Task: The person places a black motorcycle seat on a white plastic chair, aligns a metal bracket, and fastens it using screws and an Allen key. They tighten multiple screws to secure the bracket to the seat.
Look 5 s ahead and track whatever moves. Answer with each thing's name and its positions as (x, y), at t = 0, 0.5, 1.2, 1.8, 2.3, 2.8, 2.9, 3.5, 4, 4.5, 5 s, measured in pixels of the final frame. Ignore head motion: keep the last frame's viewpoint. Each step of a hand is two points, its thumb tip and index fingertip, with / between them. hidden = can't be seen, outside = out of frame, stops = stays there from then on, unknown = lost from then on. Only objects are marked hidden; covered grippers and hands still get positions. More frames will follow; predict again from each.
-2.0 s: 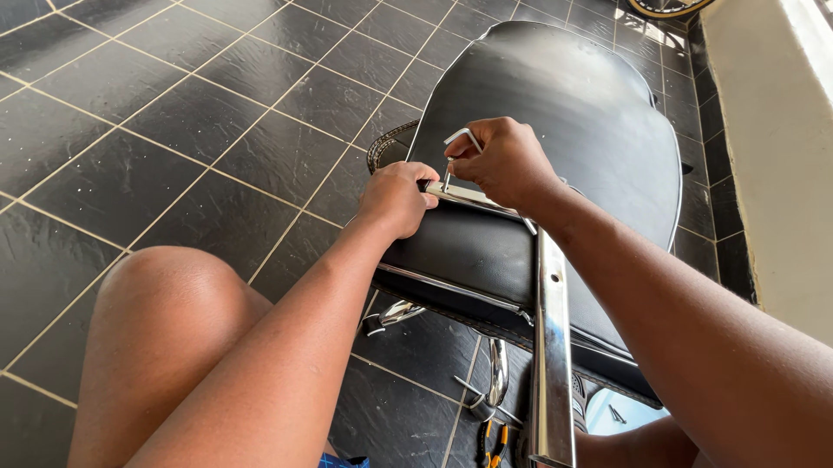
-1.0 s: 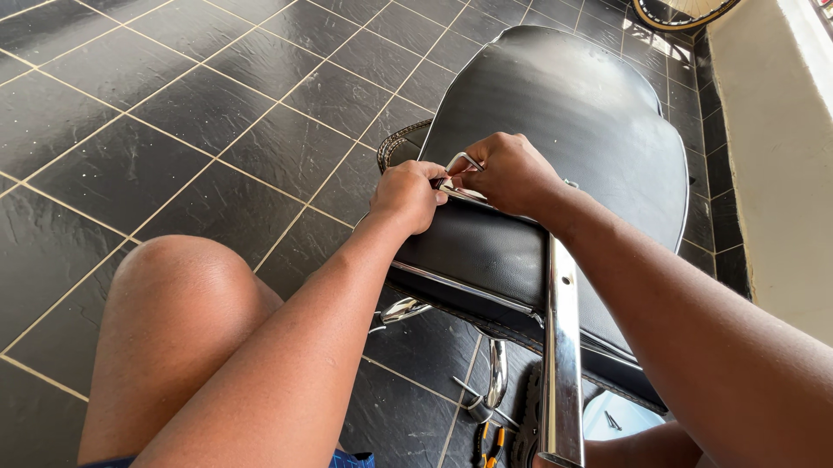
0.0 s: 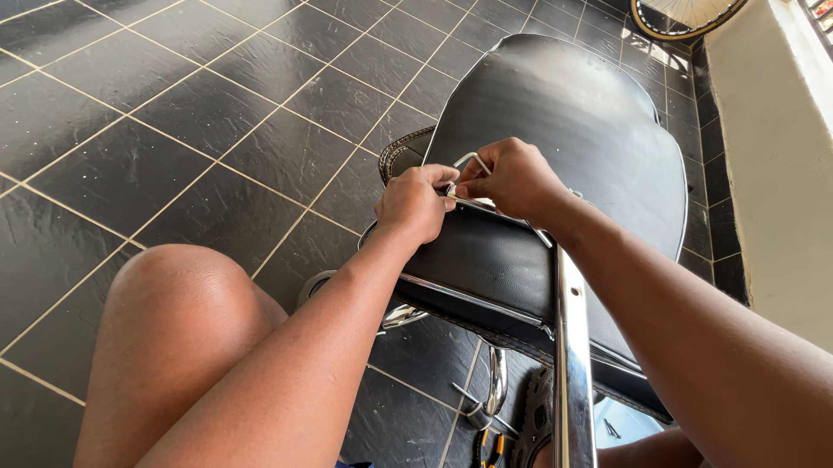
silver Allen key: (483, 165) (486, 164) (485, 167) (490, 170) (490, 169) (487, 178) (489, 176) (492, 177) (489, 182) (488, 187) (489, 190)
left hand: (452, 198)/(454, 171) (451, 201)/(452, 165) (452, 224)/(444, 202) (450, 236)/(446, 223) (461, 238)/(457, 216) (457, 221)/(452, 196) (456, 218)/(450, 196) (460, 215)/(461, 192) (459, 233)/(454, 192) (467, 240)/(460, 203) (470, 248)/(464, 215)
right hand: (459, 191)/(471, 189) (465, 191)/(470, 185) (461, 195)/(475, 197) (466, 198)/(476, 199) (456, 204)/(481, 202) (461, 210)/(475, 204) (467, 210)/(475, 201) (469, 207)/(478, 205) (463, 216)/(479, 209) (466, 216)/(481, 214) (467, 219)/(482, 217)

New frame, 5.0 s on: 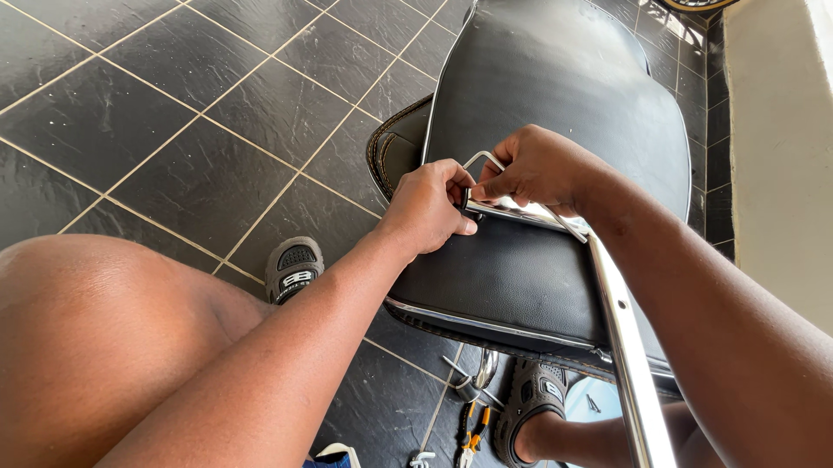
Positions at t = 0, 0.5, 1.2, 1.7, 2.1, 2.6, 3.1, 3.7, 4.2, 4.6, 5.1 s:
silver Allen key: (501, 166) (509, 160) (507, 160) (548, 188) (605, 229) (640, 242) (625, 229) (623, 227) (616, 223) (611, 224) (617, 212)
black padded seat: (557, 162) (575, 153) (568, 149) (585, 144) (583, 157) (600, 160) stops
left hand: (475, 230)/(471, 192) (478, 320)/(466, 161) (476, 212)/(469, 181) (493, 198)/(473, 187) (489, 200)/(477, 200) (505, 204)/(496, 198) (496, 190)/(492, 183) (514, 189)/(487, 166) (483, 187)/(464, 187) (482, 189)/(461, 195) (489, 199)/(473, 196)
right hand: (473, 197)/(490, 196) (485, 189)/(490, 188) (476, 200)/(491, 177) (507, 173)/(506, 166) (587, 170)/(578, 174) (654, 191)/(641, 189) (659, 198)/(643, 191) (657, 198)/(640, 189) (642, 198)/(631, 186) (651, 198)/(631, 193) (670, 211)/(648, 200)

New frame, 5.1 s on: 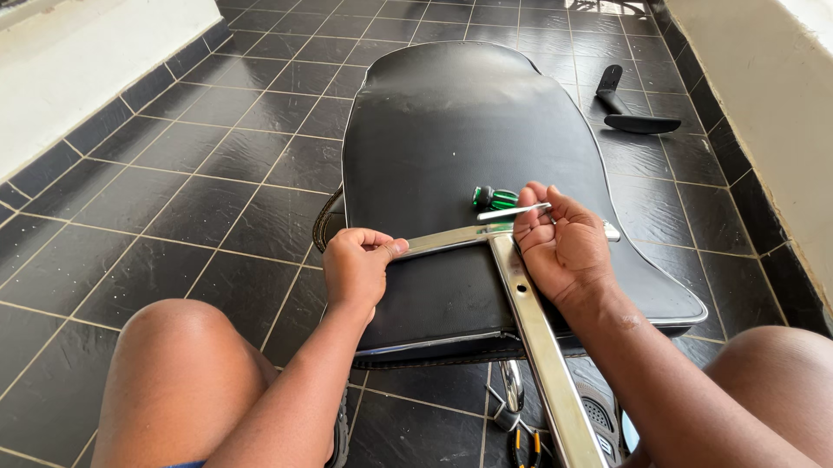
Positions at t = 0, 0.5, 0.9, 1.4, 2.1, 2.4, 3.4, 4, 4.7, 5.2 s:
silver Allen key: (518, 211) (648, 245) (635, 256) (630, 248) (631, 253) (627, 254) (578, 252) stops
chrome T-shaped bracket: (498, 234) (499, 229) (490, 232) (489, 227) (486, 232) (479, 235) (451, 231) stops
metal screw: hidden (381, 238) hidden hidden (362, 203) stops
metal screw: hidden (603, 225) hidden hidden hidden hidden (543, 264) stops
left hand: (403, 248)/(392, 250) (408, 236)/(385, 231) (391, 238)/(381, 237) (388, 235)/(381, 228) (511, 236)/(501, 214) (513, 241)/(542, 230) (479, 247)/(513, 244) (480, 246)/(513, 243) (488, 245)/(514, 247) (487, 243)/(515, 245)
right hand: (555, 191)/(539, 190) (603, 218)/(604, 217) (585, 224)/(603, 236) (576, 222)/(585, 226) (581, 229)/(584, 230) (579, 230)/(586, 235) (543, 262)/(550, 264) (539, 268)/(560, 270) (545, 266)/(549, 261) (544, 261)/(551, 264)

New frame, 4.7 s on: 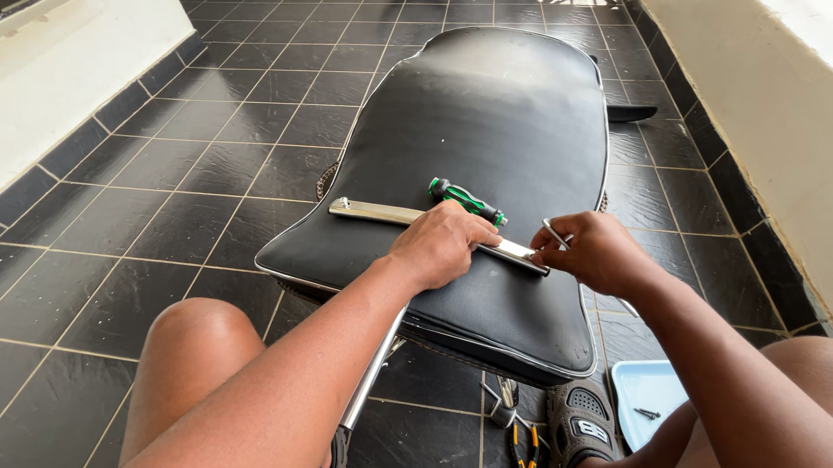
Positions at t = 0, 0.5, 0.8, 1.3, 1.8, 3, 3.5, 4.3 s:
silver Allen key: (562, 243) (561, 243) (543, 244) (582, 218) (581, 211) (580, 214) (573, 199) (560, 197)
left hand: (474, 240)/(500, 241) (473, 238)/(501, 239) (469, 240)/(501, 241) (472, 237)/(502, 239) (470, 238)/(502, 241) (507, 249)/(529, 241) (555, 245)/(539, 249) (549, 258)/(537, 254)
right hand: (532, 258)/(537, 253) (530, 254)/(538, 256) (518, 251)/(550, 267) (594, 179)/(575, 196) (609, 169)/(588, 186) (600, 153)/(589, 155) (588, 150)/(568, 160) (570, 157)/(567, 161)

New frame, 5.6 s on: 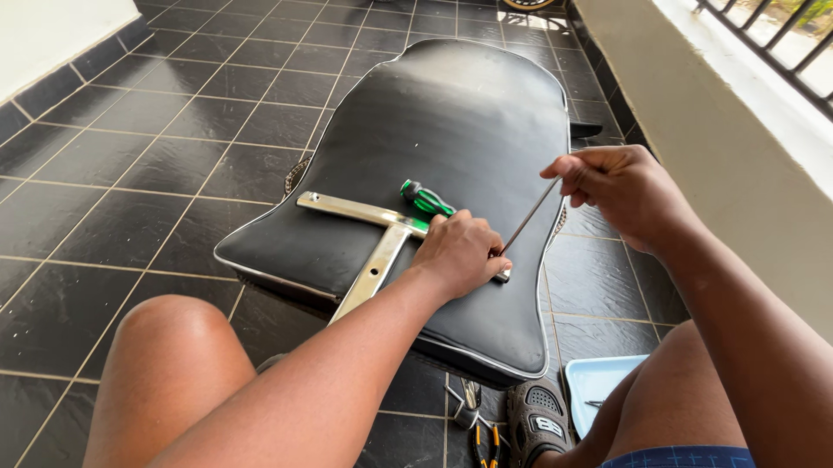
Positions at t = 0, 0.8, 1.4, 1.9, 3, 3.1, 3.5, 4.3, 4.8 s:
black padded seat: (436, 185) (442, 184) (449, 183) stops
right hand: (556, 160)/(543, 173) (541, 166)/(551, 193) (569, 184)/(555, 183) (553, 182)/(546, 196) (552, 174)/(549, 161) (557, 173)/(544, 171) (559, 187)/(527, 197) (545, 181)/(546, 173) (552, 181)/(530, 189)

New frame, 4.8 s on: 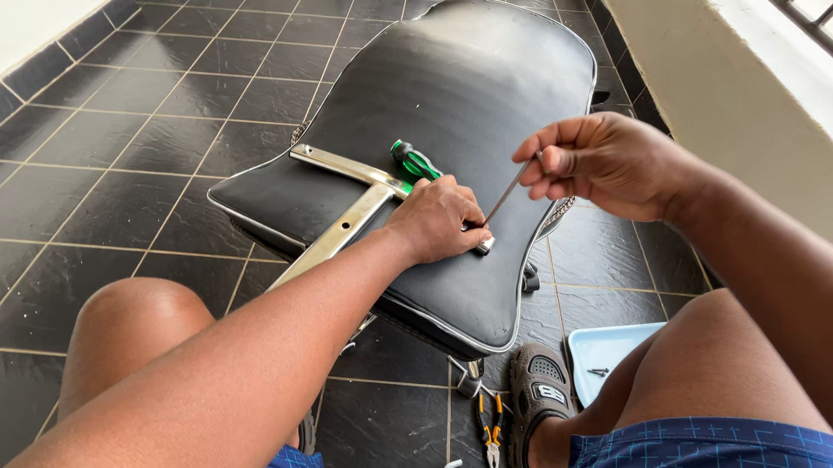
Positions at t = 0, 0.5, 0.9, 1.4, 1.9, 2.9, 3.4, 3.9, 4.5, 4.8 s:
black padded seat: (437, 147) (437, 147) (437, 147) (441, 148) (449, 151) stops
right hand: (544, 146)/(521, 156) (561, 114)/(528, 147) (557, 143)/(500, 151) (556, 164)/(498, 165) (560, 163)/(524, 178) (514, 150)/(514, 174) (543, 144)/(492, 164) (507, 184)/(500, 206) (528, 151)/(500, 166) (535, 150)/(512, 136)

